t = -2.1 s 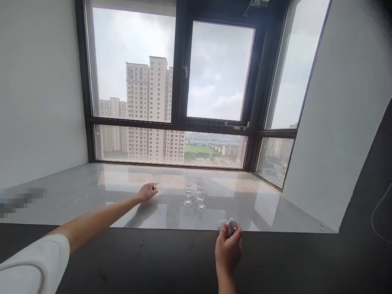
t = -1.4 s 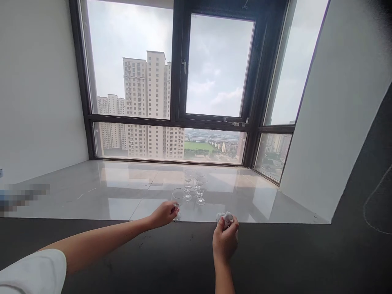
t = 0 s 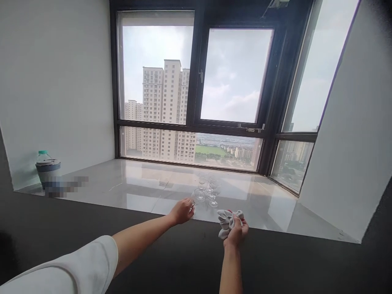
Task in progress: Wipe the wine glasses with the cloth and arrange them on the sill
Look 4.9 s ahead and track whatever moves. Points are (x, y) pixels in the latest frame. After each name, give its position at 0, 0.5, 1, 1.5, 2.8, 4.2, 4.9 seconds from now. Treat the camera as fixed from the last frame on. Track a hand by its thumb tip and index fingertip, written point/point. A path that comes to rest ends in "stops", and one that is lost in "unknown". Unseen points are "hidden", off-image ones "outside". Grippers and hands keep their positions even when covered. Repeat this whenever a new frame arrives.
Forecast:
small grey-white cloth: (228, 221) (225, 215) (216, 212) (210, 212) (218, 204) (203, 203) (203, 211)
right hand: (237, 213)/(241, 217) (223, 212)/(235, 215) (213, 212)/(225, 209) (209, 215)/(212, 210) (218, 209)/(226, 199) (208, 205)/(210, 190) (207, 210)/(210, 197)

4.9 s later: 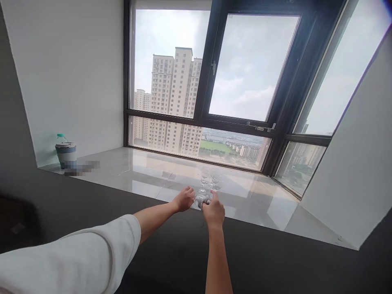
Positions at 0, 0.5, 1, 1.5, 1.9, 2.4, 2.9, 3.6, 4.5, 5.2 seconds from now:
small grey-white cloth: (204, 202) (203, 200) (205, 199) (220, 203) (224, 218) stops
clear wine glass: (201, 197) (200, 197) (200, 197) (201, 194) (200, 195) (199, 191) (198, 188) (197, 185) stops
right hand: (207, 202)/(211, 190) (207, 200)/(212, 191) (201, 197)/(210, 190) (219, 202)/(232, 202) (225, 218)/(238, 220) (225, 217)/(235, 219) (223, 217)/(233, 216) stops

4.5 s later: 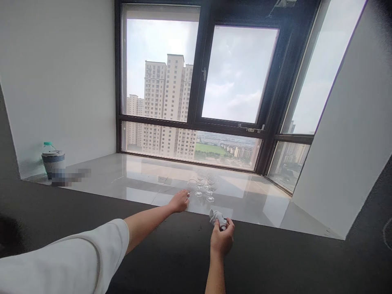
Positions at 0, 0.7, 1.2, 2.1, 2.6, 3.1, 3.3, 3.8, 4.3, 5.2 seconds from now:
clear wine glass: (192, 187) (192, 186) (191, 187) (192, 190) (192, 193) (199, 190) (199, 189) (201, 188) (202, 190) (203, 185)
left hand: (187, 199)/(189, 198) (189, 199)/(190, 197) (191, 200)/(190, 198) (191, 200)/(189, 201) (193, 207)/(195, 203) (197, 212)/(202, 203) (198, 211)/(202, 203) (200, 209)/(203, 201) (203, 208)/(205, 200) (205, 206)/(208, 198)

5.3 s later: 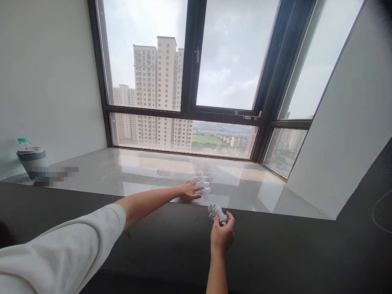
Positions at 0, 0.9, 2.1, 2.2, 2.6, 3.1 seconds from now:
clear wine glass: (199, 176) (198, 176) (167, 168) (166, 169) (165, 169) (161, 170)
left hand: (202, 197)/(205, 188) (200, 197)/(204, 189) (173, 185)/(173, 179) (172, 184)/(172, 178) (171, 183)/(171, 177) (168, 184)/(167, 179)

